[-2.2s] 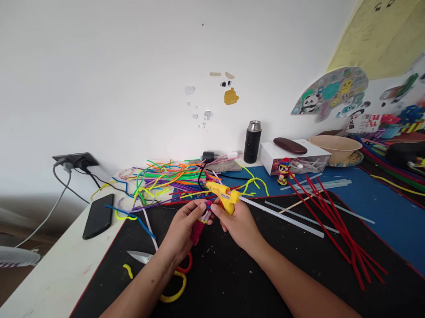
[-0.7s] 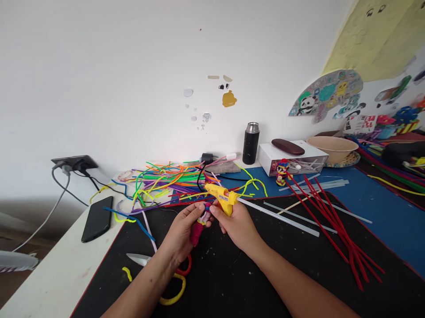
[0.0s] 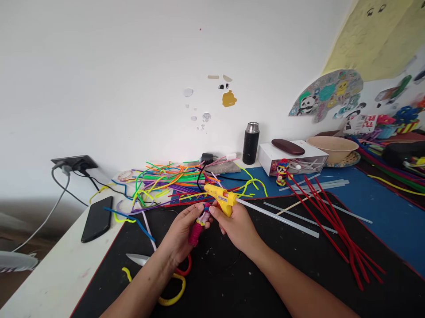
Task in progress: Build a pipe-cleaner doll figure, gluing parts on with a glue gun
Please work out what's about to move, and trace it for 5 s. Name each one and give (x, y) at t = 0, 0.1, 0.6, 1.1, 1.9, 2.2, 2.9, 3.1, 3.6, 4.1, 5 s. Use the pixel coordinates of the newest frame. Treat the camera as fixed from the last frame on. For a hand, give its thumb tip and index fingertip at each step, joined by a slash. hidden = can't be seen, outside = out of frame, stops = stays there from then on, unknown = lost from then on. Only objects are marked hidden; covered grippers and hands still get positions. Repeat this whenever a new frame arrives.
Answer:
left hand: (206, 205)/(207, 207) (206, 206)/(207, 206) (205, 206)/(206, 206) (205, 206)/(207, 206) (203, 207)/(206, 206) (201, 206)/(205, 206) (198, 207)/(205, 207) (198, 208)/(204, 207) (197, 205)/(201, 205) (205, 205)/(205, 205) (206, 206)/(205, 205)

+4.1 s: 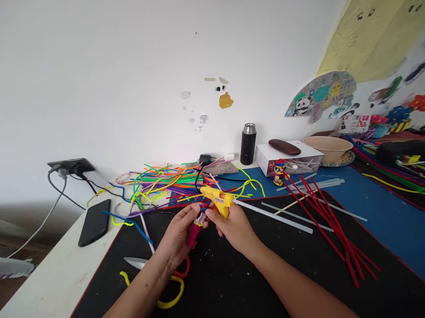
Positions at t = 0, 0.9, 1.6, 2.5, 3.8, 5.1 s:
pink pipe-cleaner doll: (197, 226) (197, 226) (196, 226) (193, 223) (205, 218) (204, 226)
left hand: (203, 206)/(203, 207) (204, 207)/(203, 206) (203, 206)/(201, 207) (200, 204)/(197, 203) (212, 222)/(203, 197) (204, 215)/(206, 204)
right hand: (205, 209)/(209, 210) (205, 209)/(208, 211) (205, 209)/(209, 211) (211, 199)/(214, 209) (206, 207)/(211, 203) (213, 198)/(214, 208)

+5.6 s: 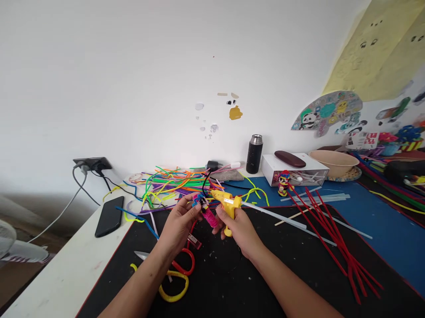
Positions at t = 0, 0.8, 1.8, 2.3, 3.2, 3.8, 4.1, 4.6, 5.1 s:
left hand: (201, 203)/(199, 196) (202, 203)/(200, 197) (197, 205)/(195, 201) (200, 204)/(196, 207) (197, 203)/(196, 206) (197, 204)/(195, 207) (197, 205)/(194, 208) (198, 205)/(194, 207) (197, 206)/(199, 202)
right hand: (215, 206)/(216, 211) (211, 212)/(215, 211) (211, 212)/(216, 211) (211, 213)/(216, 210) (213, 211)/(217, 210) (212, 212)/(216, 211) stops

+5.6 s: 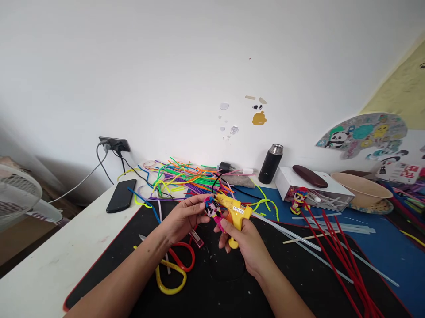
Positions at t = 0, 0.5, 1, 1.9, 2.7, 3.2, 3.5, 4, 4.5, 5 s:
pink pipe-cleaner doll: (216, 214) (216, 213) (217, 211) (220, 214) (223, 209) (227, 213) (228, 215) (230, 216) (236, 213) (235, 213)
yellow hot glue gun: (236, 212) (235, 211) (238, 209) (240, 209) (244, 205) (248, 205) (248, 205) (251, 205) (257, 205) (255, 205)
left hand: (208, 206)/(211, 197) (208, 204)/(210, 198) (209, 204)/(208, 199) (210, 208)/(212, 204) (210, 209)/(209, 204) (216, 216)/(216, 212) (219, 217)/(218, 214) (222, 216)/(221, 213) (227, 226)/(222, 215) (229, 225)/(224, 214)
right hand: (220, 218)/(221, 217) (221, 216)/(221, 216) (222, 215)/(224, 214) (228, 209)/(226, 221) (241, 203)/(230, 221) (241, 201)/(234, 221) (237, 204)/(234, 223) (238, 204)/(239, 223) (242, 201)/(244, 217) (241, 201)/(243, 212)

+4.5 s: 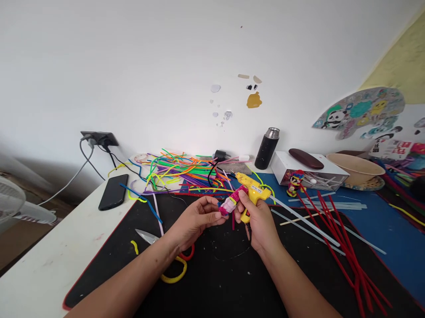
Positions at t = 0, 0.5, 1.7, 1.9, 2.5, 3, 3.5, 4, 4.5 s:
pink pipe-cleaner doll: (232, 201) (232, 201) (227, 197) (226, 197) (223, 196) (212, 186) (213, 185) (216, 185) (216, 188)
yellow hot glue gun: (254, 192) (253, 192) (249, 192) (249, 191) (248, 191) (247, 199) (228, 207) (229, 207) hidden
left hand: (224, 215)/(218, 204) (226, 214)/(221, 203) (218, 204)/(217, 195) (217, 203)/(216, 195) (213, 199)/(212, 191) (203, 191)/(201, 186) (204, 192)/(202, 184) (207, 194)/(205, 186) (207, 195)/(206, 187)
right hand: (238, 189)/(241, 204) (238, 189)/(240, 199) (235, 191)/(239, 203) (234, 191)/(239, 204) (235, 191)/(237, 210) (237, 198)/(229, 203) (218, 212)/(222, 228) (219, 209)/(223, 228) unknown

